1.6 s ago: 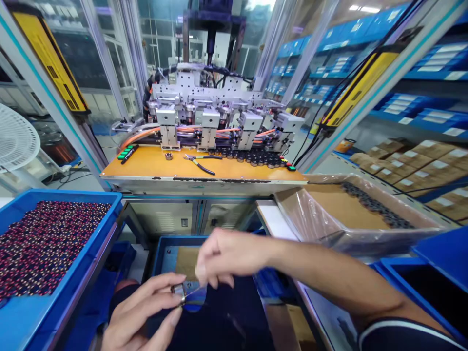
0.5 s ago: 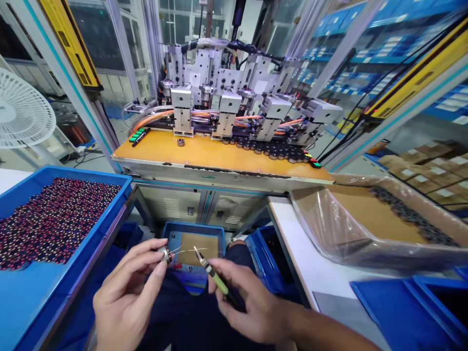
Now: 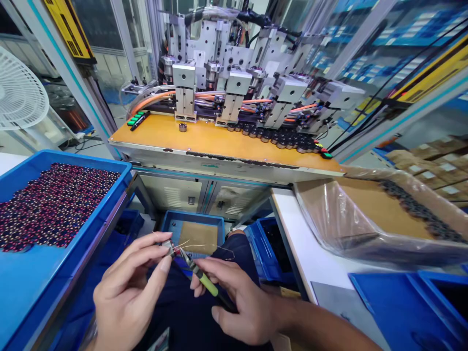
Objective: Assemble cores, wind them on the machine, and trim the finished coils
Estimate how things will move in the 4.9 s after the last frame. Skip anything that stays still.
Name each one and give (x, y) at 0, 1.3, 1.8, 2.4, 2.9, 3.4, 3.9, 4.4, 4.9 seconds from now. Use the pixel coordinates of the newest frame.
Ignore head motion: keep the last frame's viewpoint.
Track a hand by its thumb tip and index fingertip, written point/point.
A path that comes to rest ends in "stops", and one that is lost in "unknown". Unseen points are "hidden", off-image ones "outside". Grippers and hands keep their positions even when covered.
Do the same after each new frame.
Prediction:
copper-wound ring coil: (169, 249) (172, 259) (171, 259) (170, 260) (155, 252) (3, 297) (19, 261) hidden hidden
green and black cutting pliers: (204, 279) (218, 292) (209, 289) (206, 286) (223, 163) (213, 136) (212, 137) (211, 129) (215, 124)
left hand: (165, 259)/(170, 252) (159, 276)/(148, 267) (161, 276)/(146, 266) (160, 275)/(147, 262) (153, 255)/(151, 243) (17, 292)/(18, 282) (36, 254)/(31, 252) (57, 189)/(48, 176) (184, 113)/(178, 109)
right hand: (215, 315)/(192, 263) (225, 340)/(199, 307) (219, 349)/(191, 310) (213, 326)/(208, 318) (224, 181)/(212, 151) (213, 141)/(218, 136) (221, 131)/(224, 126) (207, 135)/(213, 137) (209, 131)/(213, 131)

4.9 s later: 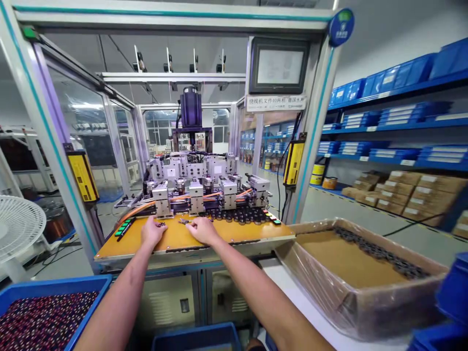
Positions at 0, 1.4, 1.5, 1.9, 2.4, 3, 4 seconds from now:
green and black cutting pliers: (189, 223) (194, 232) stops
copper-wound ring coil: (160, 224) outside outside outside outside outside outside
left hand: (166, 218)/(161, 215) outside outside outside outside outside outside
right hand: (186, 227)/(190, 226) outside outside outside outside outside outside

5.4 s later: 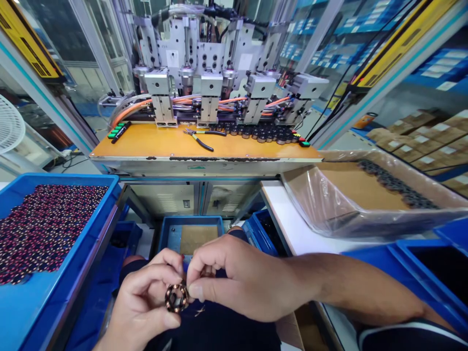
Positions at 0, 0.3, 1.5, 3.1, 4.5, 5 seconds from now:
copper-wound ring coil: (176, 297) (171, 302) (185, 280) (168, 315) hidden hidden
left hand: (180, 321)/(179, 286) (166, 331)/(175, 290) (182, 290)/(183, 279) (166, 318)/(176, 296) unknown
right hand: (191, 293)/(190, 303) (201, 293)/(195, 282) (198, 281)/(196, 286) (169, 304)/(181, 318) unknown

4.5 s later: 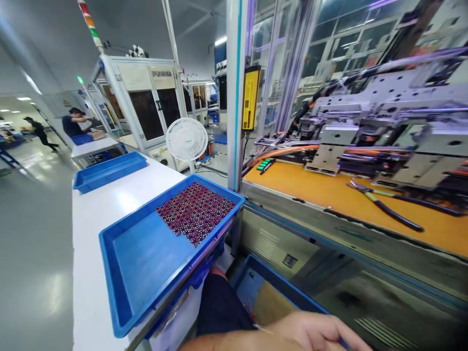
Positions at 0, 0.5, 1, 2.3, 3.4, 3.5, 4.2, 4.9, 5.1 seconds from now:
copper-wound ring coil: hidden hidden outside outside outside outside outside (345, 329) (334, 317)

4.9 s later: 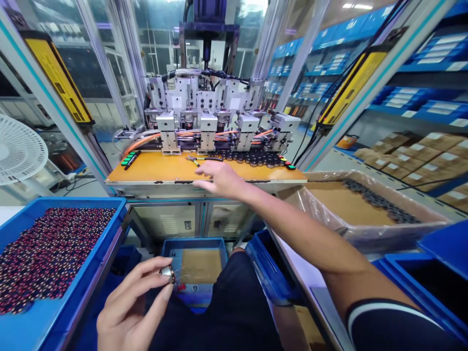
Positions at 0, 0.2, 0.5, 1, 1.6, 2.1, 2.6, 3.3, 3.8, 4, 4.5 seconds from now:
green and black cutting pliers: (202, 161) (202, 161) (202, 165) (209, 212) (195, 298) (195, 297) (197, 299) (215, 298) (204, 305) stops
copper-wound ring coil: (168, 274) (159, 274) (151, 271) (154, 269) (161, 276) (165, 278) (166, 278) (164, 279) (164, 284) stops
left hand: (166, 289)/(171, 284) (155, 285)/(159, 282) (148, 285)/(150, 279) (151, 280)/(153, 275) (157, 289)/(159, 281) (160, 290)/(163, 282) (162, 290)/(166, 282) (155, 299)/(138, 289) (155, 305)/(139, 293) (155, 305)/(141, 292) (156, 303)/(142, 290)
right hand: (193, 189)/(194, 181) (190, 174)/(194, 163) (195, 173)/(199, 166) (219, 222)/(205, 206) (205, 327)/(181, 283) (203, 324)/(179, 290) (203, 327)/(181, 305) (227, 341)/(203, 314) outside/(191, 336) outside/(189, 333) outside/(200, 340)

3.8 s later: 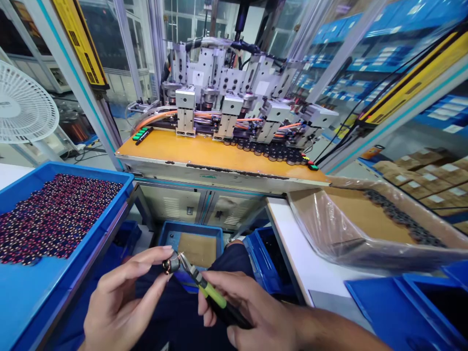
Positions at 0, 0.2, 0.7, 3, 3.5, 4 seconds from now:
green and black cutting pliers: (212, 292) (211, 291) (209, 291) (190, 150) stops
left hand: (159, 281)/(147, 269) (159, 282)/(149, 269) (160, 280)/(149, 266) (21, 252)/(0, 241) (26, 234)/(11, 224) (45, 216)/(32, 210)
right hand: (218, 350)/(195, 318) outside/(193, 314) (219, 340)/(203, 322) unknown

